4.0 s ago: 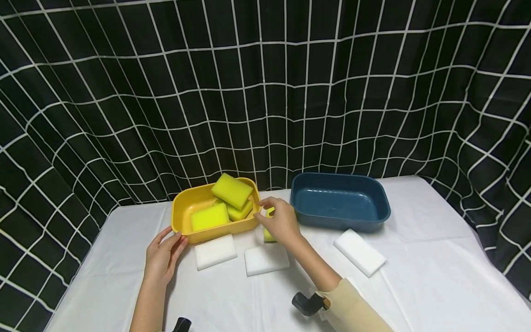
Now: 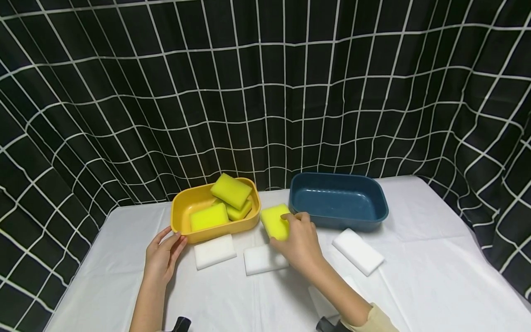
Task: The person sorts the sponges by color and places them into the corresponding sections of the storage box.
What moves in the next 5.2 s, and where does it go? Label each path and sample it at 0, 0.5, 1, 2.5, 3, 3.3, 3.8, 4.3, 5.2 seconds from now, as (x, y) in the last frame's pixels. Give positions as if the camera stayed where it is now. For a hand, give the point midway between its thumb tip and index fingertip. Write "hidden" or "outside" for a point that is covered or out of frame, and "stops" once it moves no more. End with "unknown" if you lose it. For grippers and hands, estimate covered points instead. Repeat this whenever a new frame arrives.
yellow sponge: (276, 222) (271, 219) (255, 217) (216, 208) (205, 204) (200, 204) (197, 207) stops
right hand: (288, 223) (284, 221) (272, 219) (238, 209) (227, 205) (221, 205) (219, 208) (219, 212) (224, 210)

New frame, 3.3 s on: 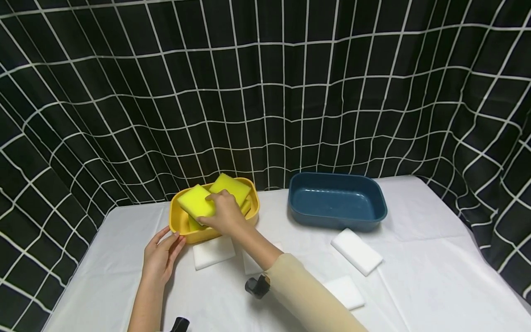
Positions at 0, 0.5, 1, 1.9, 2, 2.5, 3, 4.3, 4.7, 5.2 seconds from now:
right hand: (220, 205) (218, 208) (218, 212) (223, 210) (224, 210) (235, 213) (246, 215) (306, 201) (331, 194) (352, 188)

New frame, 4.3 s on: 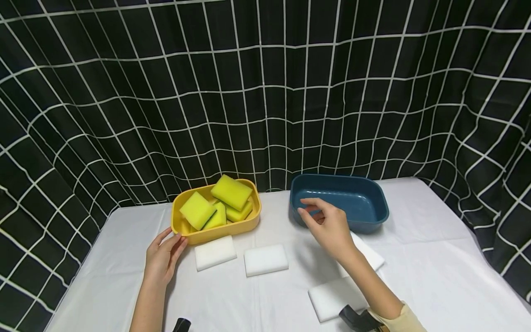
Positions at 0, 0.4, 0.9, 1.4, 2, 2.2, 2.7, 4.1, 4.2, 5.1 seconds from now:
left hand: (195, 224) (195, 224) (195, 225) (194, 224) (202, 233) (205, 235) (215, 242) (222, 248) stops
right hand: (308, 203) (332, 195) (353, 189) (377, 186) (390, 190) (389, 192) (388, 199) (386, 202) stops

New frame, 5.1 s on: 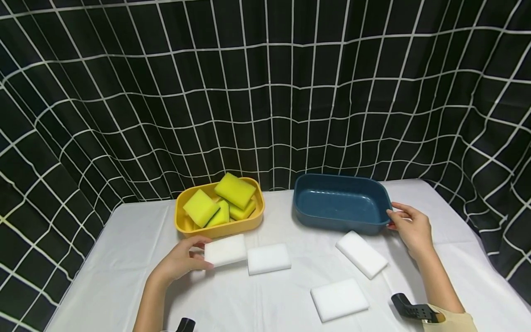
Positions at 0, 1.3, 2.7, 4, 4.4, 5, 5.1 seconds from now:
white sponge: (226, 251) (243, 226) (292, 201) (314, 193) (321, 206) stops
left hand: (229, 246) (244, 225) (290, 202) (312, 195) (311, 196) (309, 203) (308, 204)

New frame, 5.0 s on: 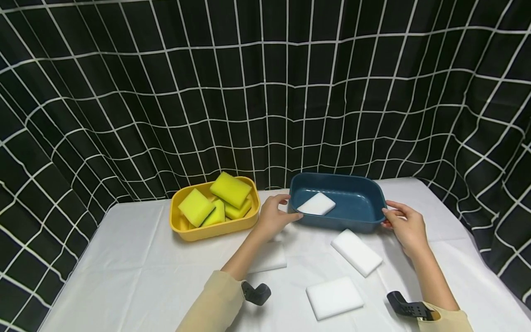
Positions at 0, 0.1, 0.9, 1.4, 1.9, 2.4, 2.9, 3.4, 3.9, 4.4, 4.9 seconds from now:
white sponge: (267, 257) (267, 257) (267, 257) (267, 257) (267, 257) (267, 257) (268, 256) (268, 256) (272, 254) (273, 252) (275, 245)
left hand: (305, 201) (304, 203) (296, 219) (289, 229) (282, 236) (280, 244) (280, 247) (281, 246) (283, 246) (285, 243) (287, 237)

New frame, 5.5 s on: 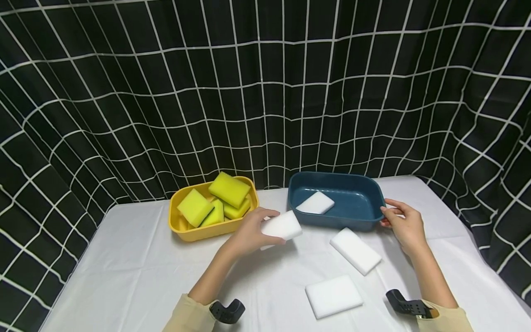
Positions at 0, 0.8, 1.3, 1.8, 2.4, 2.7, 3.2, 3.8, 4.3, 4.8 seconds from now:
white sponge: (281, 228) (297, 205) (305, 195) (308, 185) (313, 176) (313, 177) (312, 195) stops
left hand: (292, 221) (306, 201) (313, 192) (316, 183) (319, 175) (320, 176) (320, 177) (312, 179) (311, 179) (309, 185)

